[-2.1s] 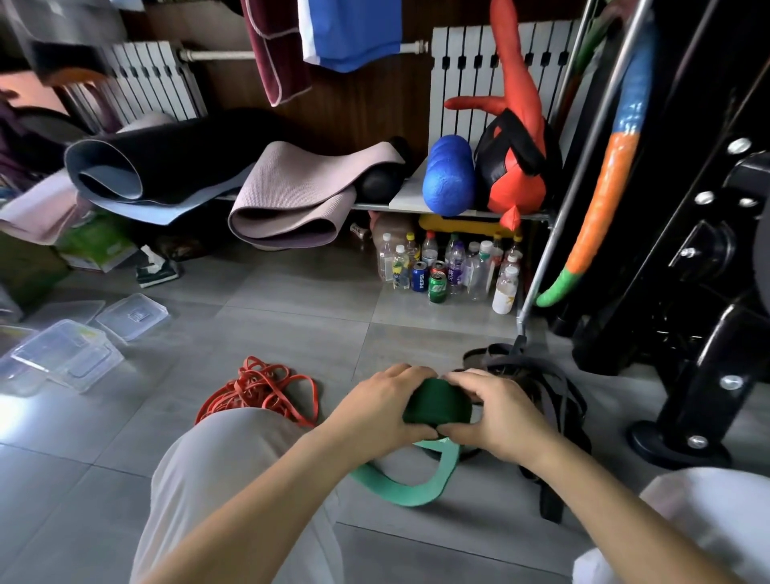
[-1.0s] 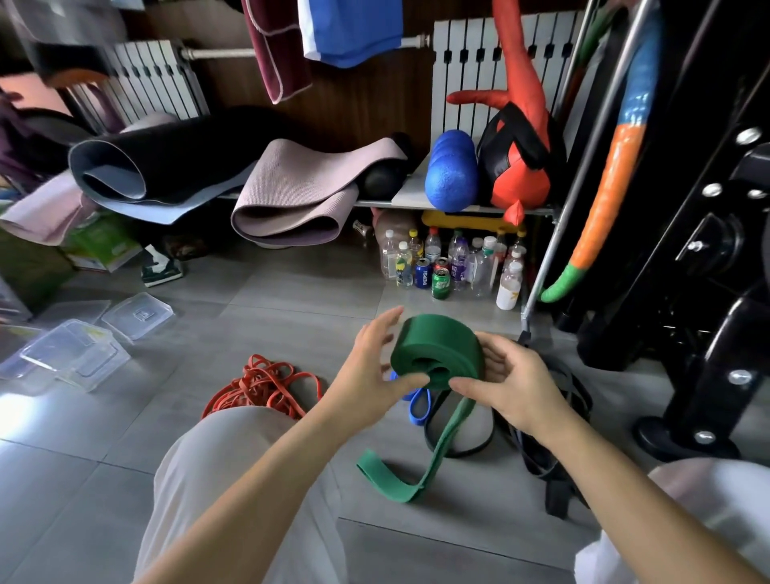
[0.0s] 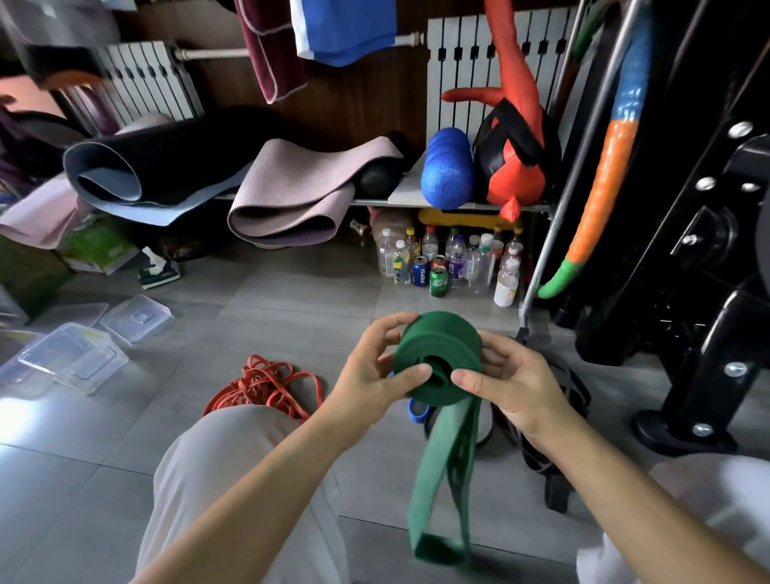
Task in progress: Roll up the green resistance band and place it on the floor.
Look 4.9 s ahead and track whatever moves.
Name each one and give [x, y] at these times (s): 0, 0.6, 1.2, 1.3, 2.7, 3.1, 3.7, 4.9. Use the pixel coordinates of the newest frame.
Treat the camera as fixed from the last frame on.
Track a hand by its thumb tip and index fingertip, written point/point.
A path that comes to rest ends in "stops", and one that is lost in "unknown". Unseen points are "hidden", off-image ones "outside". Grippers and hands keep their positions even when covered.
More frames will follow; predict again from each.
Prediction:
green resistance band: [438, 359] [443, 419] [437, 355] [438, 357] [436, 378] [440, 415] [437, 376] [439, 380]
left hand: [432, 372]/[421, 322] [438, 427]/[466, 376] [421, 361]/[416, 315] [421, 362]/[413, 319] [432, 388]/[424, 347] [437, 434]/[456, 372] [432, 380]/[429, 330] [435, 387]/[428, 339]
right hand: [457, 382]/[453, 338] [445, 432]/[447, 376] [457, 392]/[453, 350] [460, 390]/[455, 345] [452, 410]/[452, 364] [447, 439]/[447, 391] [464, 413]/[456, 364] [462, 405]/[460, 362]

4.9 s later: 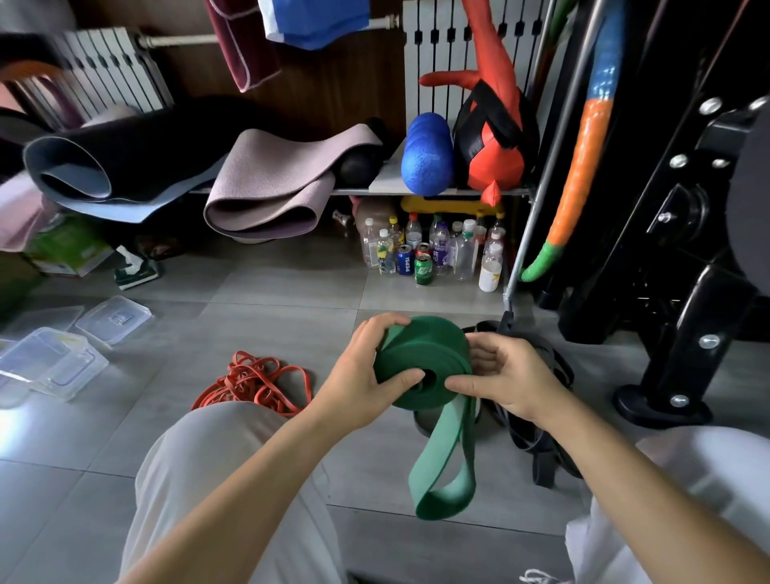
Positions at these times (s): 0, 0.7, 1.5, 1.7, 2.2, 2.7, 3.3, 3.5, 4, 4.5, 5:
green resistance band: [422, 365] [423, 368] [427, 397] [421, 368] [428, 378] [424, 387] [420, 397] [415, 382] [391, 335] [370, 332] [350, 364]
left hand: [419, 373]/[410, 325] [417, 373]/[418, 316] [426, 398]/[438, 346] [414, 368]/[414, 314] [392, 348]/[404, 336] [397, 352]/[401, 349] [418, 400]/[430, 337] [413, 385]/[416, 327] [383, 336]/[363, 286] [360, 337]/[341, 292] [359, 366]/[358, 331]
right hand: [446, 389]/[443, 346] [445, 400]/[439, 352] [445, 401]/[437, 353] [455, 392]/[447, 347] [464, 380]/[450, 351] [457, 387]/[445, 355] [437, 391]/[444, 352] [441, 385]/[449, 352] [427, 363]/[437, 336] [403, 339]/[403, 312] [381, 365]/[370, 327]

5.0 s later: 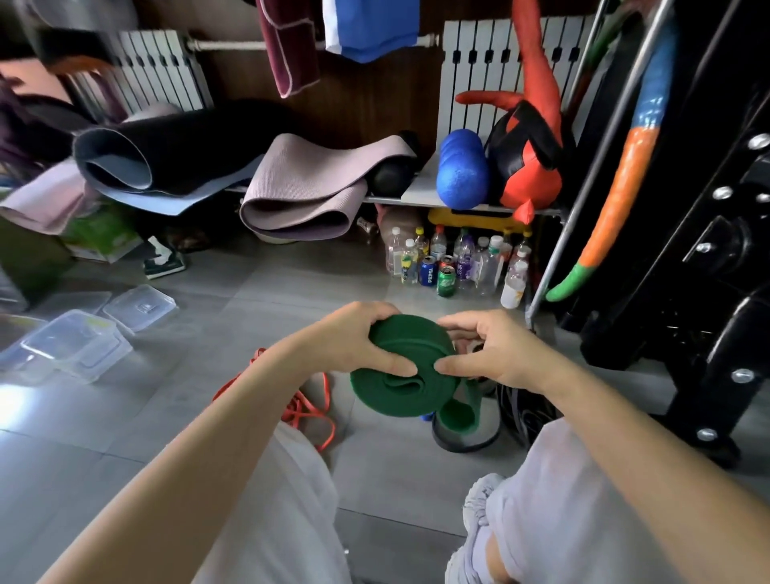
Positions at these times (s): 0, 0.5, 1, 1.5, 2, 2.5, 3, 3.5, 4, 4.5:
green resistance band: [405, 366] [423, 348] [418, 322] [398, 272] [403, 341] [427, 370] [430, 374] [414, 408] [400, 429] [404, 429]
blue resistance band: [428, 394] [428, 394] [428, 394] [428, 394] [428, 394] [428, 394] [405, 338] [408, 346] [409, 360] [413, 376]
left hand: [414, 368]/[413, 335] [417, 356]/[414, 321] [415, 312]/[403, 292] [395, 244]/[383, 251] [377, 354]/[375, 356] [424, 422]/[417, 412] [425, 413]/[415, 409] [388, 398]/[393, 399] [394, 393]/[395, 397] [396, 410]/[400, 392]
right hand: [434, 370]/[429, 331] [444, 358]/[439, 318] [454, 337]/[452, 308] [404, 269]/[427, 254] [406, 337]/[419, 337] [427, 367]/[440, 370] [432, 371]/[442, 374] [418, 400]/[429, 400] [404, 413]/[417, 396] [418, 400]/[424, 392]

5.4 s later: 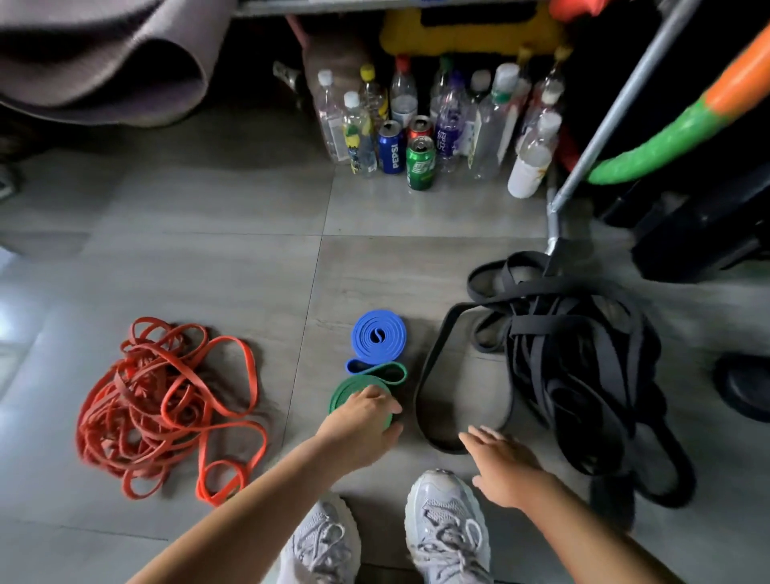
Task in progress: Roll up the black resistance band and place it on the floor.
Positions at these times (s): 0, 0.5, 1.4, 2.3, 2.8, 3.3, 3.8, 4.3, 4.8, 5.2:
black resistance band: [487, 367] [514, 381] outside [769, 528] hidden outside hidden outside outside outside
right hand: [475, 468]/[460, 425] [510, 451]/[506, 443] unknown

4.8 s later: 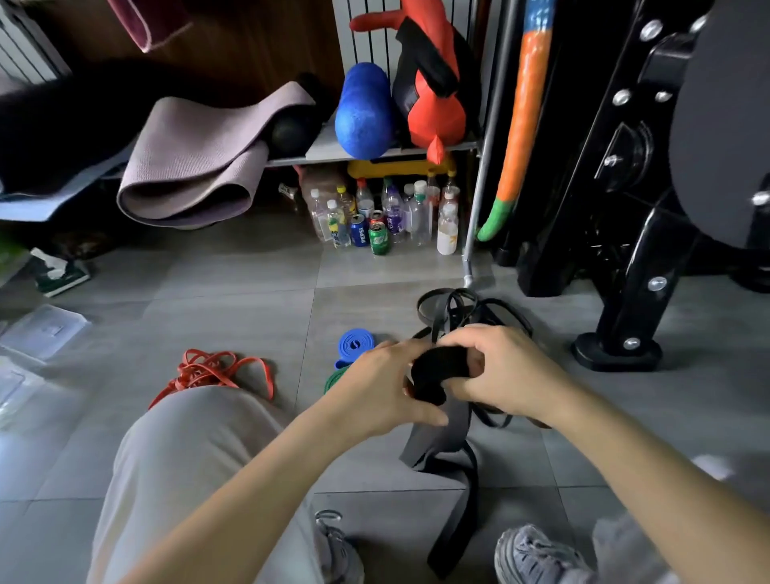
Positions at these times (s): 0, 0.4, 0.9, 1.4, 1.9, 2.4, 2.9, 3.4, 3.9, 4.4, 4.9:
black resistance band: [439, 373] [439, 362] [431, 373] [436, 362] [424, 345] [444, 361] [439, 372] [434, 354] [441, 347] [435, 342] [392, 300]
left hand: [447, 414]/[446, 351] [424, 383]/[424, 354] [440, 409]/[432, 370] [441, 395]/[446, 356] [422, 361]/[422, 332] [429, 379]/[434, 327] [443, 400]/[440, 370] [445, 378]/[445, 341] [456, 374]/[452, 329] [430, 359]/[441, 322] [372, 318]/[376, 272]
right hand: [447, 384]/[431, 359] [442, 384]/[438, 362] [428, 391]/[419, 366] [435, 381]/[432, 350] [433, 380]/[425, 333] [442, 385]/[437, 355] [441, 397]/[445, 355] [443, 386]/[446, 329] [439, 381]/[438, 343] [442, 377]/[438, 336] [405, 339]/[403, 291]

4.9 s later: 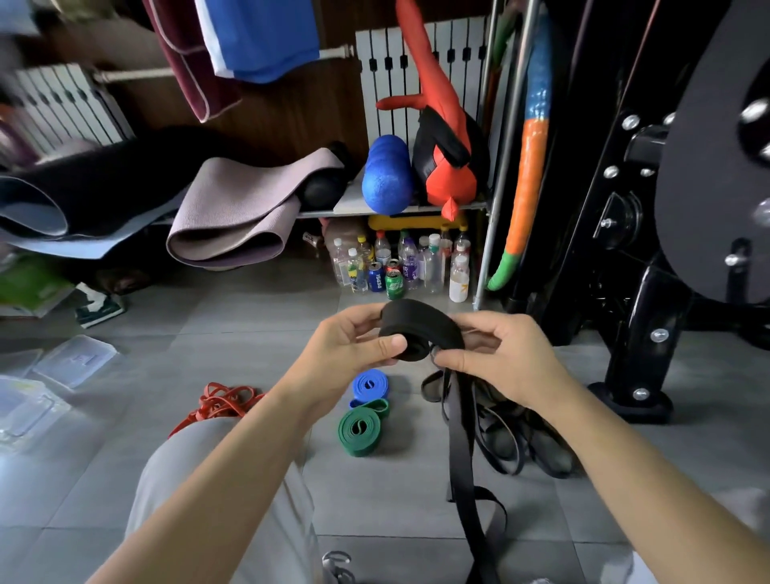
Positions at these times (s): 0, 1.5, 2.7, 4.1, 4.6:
black resistance band: [420, 330] [412, 293] [387, 254] [411, 280] [417, 290]
left hand: [405, 343]/[407, 308] [408, 313]/[408, 285] [381, 261]/[384, 229] [408, 291]/[412, 261] [405, 300]/[404, 271]
right hand: [430, 362]/[430, 323] [417, 327]/[419, 290] [400, 291]/[393, 257] [428, 298]/[423, 250] [428, 335]/[431, 298]

